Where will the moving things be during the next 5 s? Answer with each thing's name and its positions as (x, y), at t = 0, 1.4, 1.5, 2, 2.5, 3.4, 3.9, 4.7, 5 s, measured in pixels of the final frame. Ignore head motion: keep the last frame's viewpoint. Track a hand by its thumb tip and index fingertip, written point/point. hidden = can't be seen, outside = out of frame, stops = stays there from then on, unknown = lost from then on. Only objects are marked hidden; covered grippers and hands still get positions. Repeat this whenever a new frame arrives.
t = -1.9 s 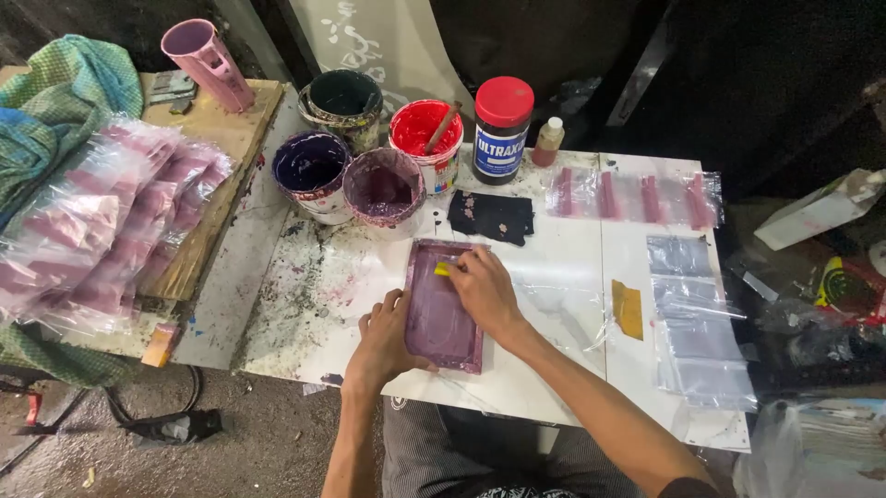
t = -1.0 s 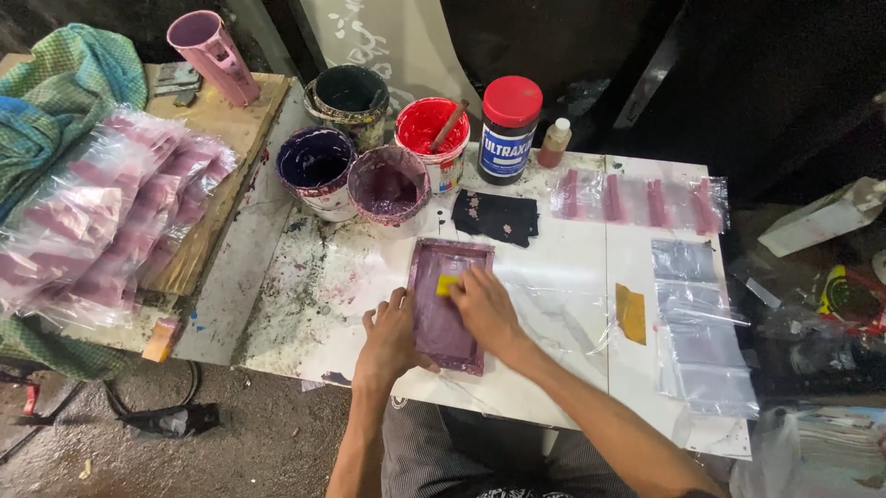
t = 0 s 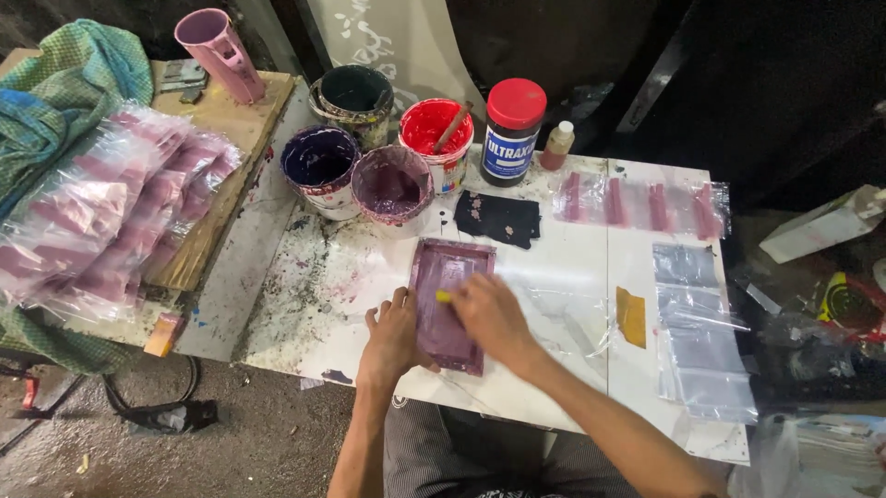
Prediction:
small yellow squeegee: (448, 296) (448, 299) (450, 267) (435, 330) (453, 294) (439, 333) (440, 316) (436, 342) (448, 264)
right hand: (457, 303)/(456, 303) (454, 309)/(450, 307) (457, 273)/(454, 272) (439, 340)/(436, 338) (457, 307)/(454, 303) (459, 347)/(443, 338) (452, 330)/(449, 326) (450, 366)/(445, 356) (453, 264)/(451, 267)

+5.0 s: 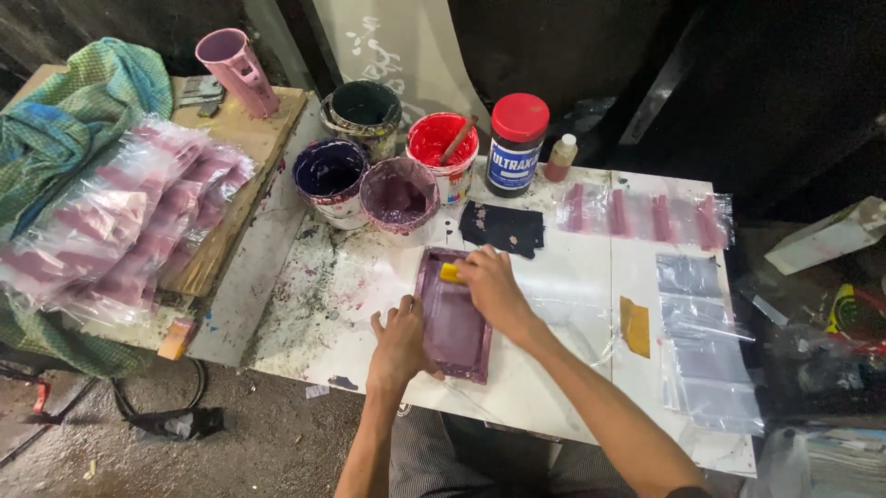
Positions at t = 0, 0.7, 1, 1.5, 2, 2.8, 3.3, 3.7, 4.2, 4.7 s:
purple-stained screen printing frame: (455, 314) (454, 313) (454, 313) (453, 313) (454, 313) (453, 314) (454, 313) (452, 313) (505, 313) (547, 328)
small yellow squeegee: (453, 273) (460, 257) stops
left hand: (433, 382)/(417, 301) (437, 385)/(417, 301) (420, 319)/(409, 290) (416, 305)/(415, 297) (415, 303)/(419, 299) (414, 304)/(418, 297) (414, 302)/(417, 296) (412, 300)/(416, 295) (464, 308)/(461, 299) (494, 334)/(507, 307)
right hand: (457, 273)/(455, 276) (479, 255)/(465, 242) (516, 294)/(506, 286) (499, 332)/(499, 304) (499, 331)/(499, 304) (500, 333)/(499, 304) (500, 332)/(499, 304) (500, 333)/(500, 304) (543, 331)/(551, 306) (581, 344)/(593, 326)

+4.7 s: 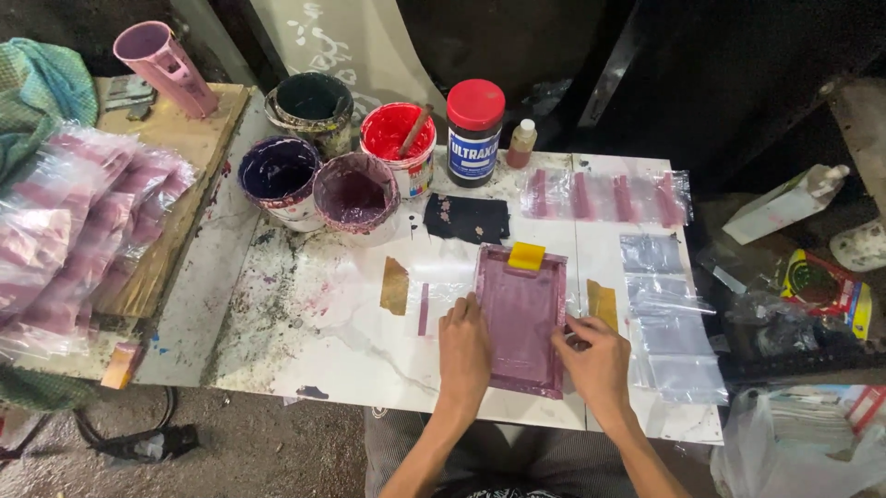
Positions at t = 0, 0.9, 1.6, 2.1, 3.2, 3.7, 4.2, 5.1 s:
purple-stained screen printing frame: (519, 320) (470, 315) (475, 314) (468, 315) stops
left hand: (467, 330)/(478, 302) (399, 321)/(409, 306) (396, 322)/(409, 306) (396, 321)/(408, 306) (397, 322)/(409, 305) (398, 320)/(409, 305) (397, 321)/(409, 305) (429, 316)/(429, 303)
right hand: (553, 334)/(564, 314) (503, 322)/(511, 307) (511, 321)/(519, 308) (503, 321)/(512, 307) (504, 323)/(513, 310) (502, 326)/(511, 311) (502, 327)/(512, 310) (507, 320)/(508, 308)

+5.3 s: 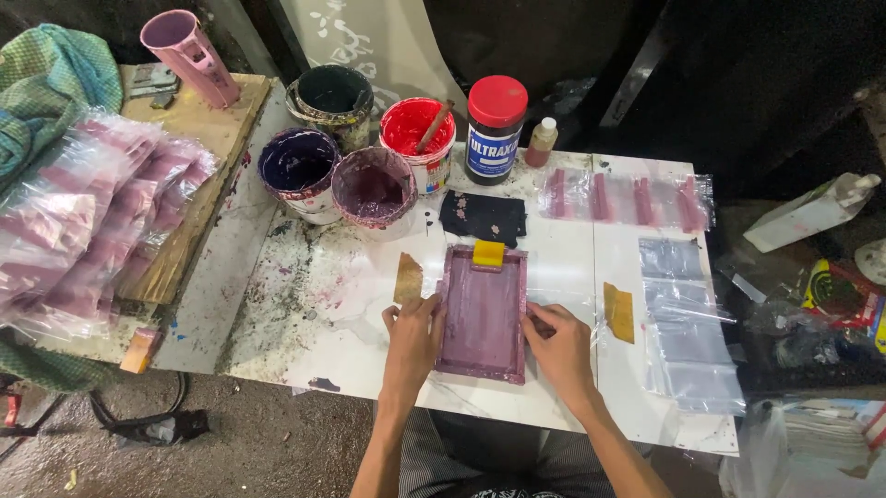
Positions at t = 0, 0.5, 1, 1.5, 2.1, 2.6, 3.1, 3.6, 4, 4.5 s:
small yellow squeegee: (487, 253) (487, 253) (486, 253) (476, 336) (481, 270) (480, 322) (478, 322) (480, 271) (475, 351) (473, 261)
left hand: (442, 310)/(442, 297) (454, 327)/(443, 298) (456, 378)/(447, 308) (467, 382)/(447, 301) (465, 384)/(448, 310) (463, 386)/(448, 314) (469, 380)/(447, 299) (463, 384)/(449, 315) stops
right hand: (522, 317)/(524, 306) (533, 299)/(532, 288) (492, 251)/(488, 246) (492, 359)/(483, 339) (487, 276)/(483, 269) (491, 333)/(484, 332) (498, 346)/(482, 328) (486, 279)/(480, 277) (492, 364)/(476, 357) (480, 265)/(471, 265)

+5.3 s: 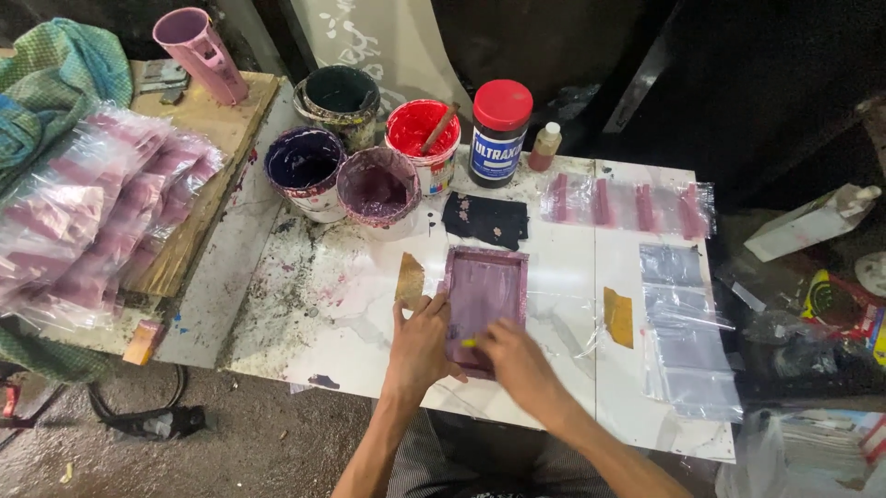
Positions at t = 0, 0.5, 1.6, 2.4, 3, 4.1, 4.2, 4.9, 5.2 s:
small yellow squeegee: (473, 343) (495, 272) (479, 300) (477, 349) (483, 268) (472, 355) (475, 345) (483, 260) (486, 257)
right hand: (493, 355)/(469, 343) (504, 277)/(495, 276) (490, 311)/(478, 302) (485, 373)/(477, 350) (487, 271)/(485, 270) (488, 375)/(475, 352) (501, 359)/(479, 346) (491, 262)/(483, 257) (491, 258)/(488, 250)

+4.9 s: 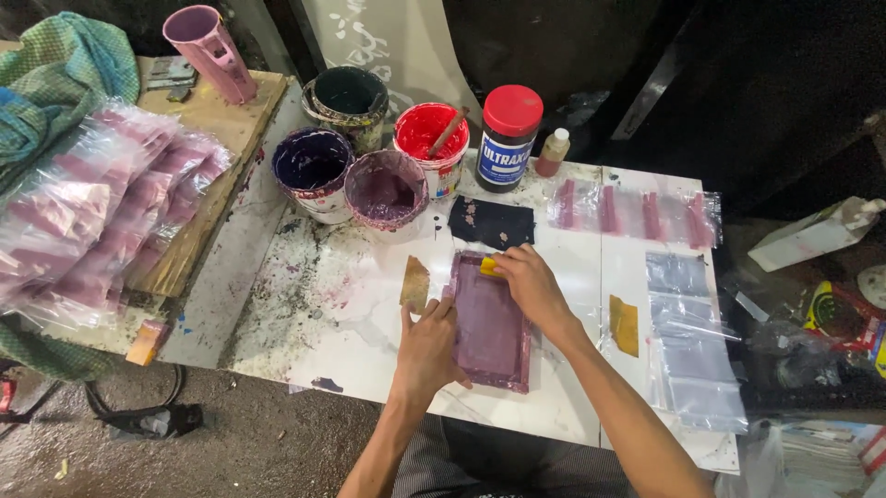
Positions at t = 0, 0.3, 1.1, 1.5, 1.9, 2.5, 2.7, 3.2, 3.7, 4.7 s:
purple-stained screen printing frame: (491, 320) (492, 320) (486, 320) (486, 319) (486, 319) (485, 319) (486, 319) (485, 319) (500, 319) (535, 327)
left hand: (467, 390)/(454, 320) (465, 388)/(454, 320) (400, 332)/(428, 324) (407, 331)/(429, 323) (412, 329)/(428, 331) (414, 328)/(430, 337) stops
right hand: (497, 266)/(489, 261) (496, 262)/(493, 255) (518, 347)/(533, 312) (517, 351)/(532, 314) (517, 348)/(531, 313) (517, 347)/(530, 313) (516, 347)/(530, 313) (517, 346)/(530, 312) (532, 344)/(546, 311) (570, 357)/(581, 323)

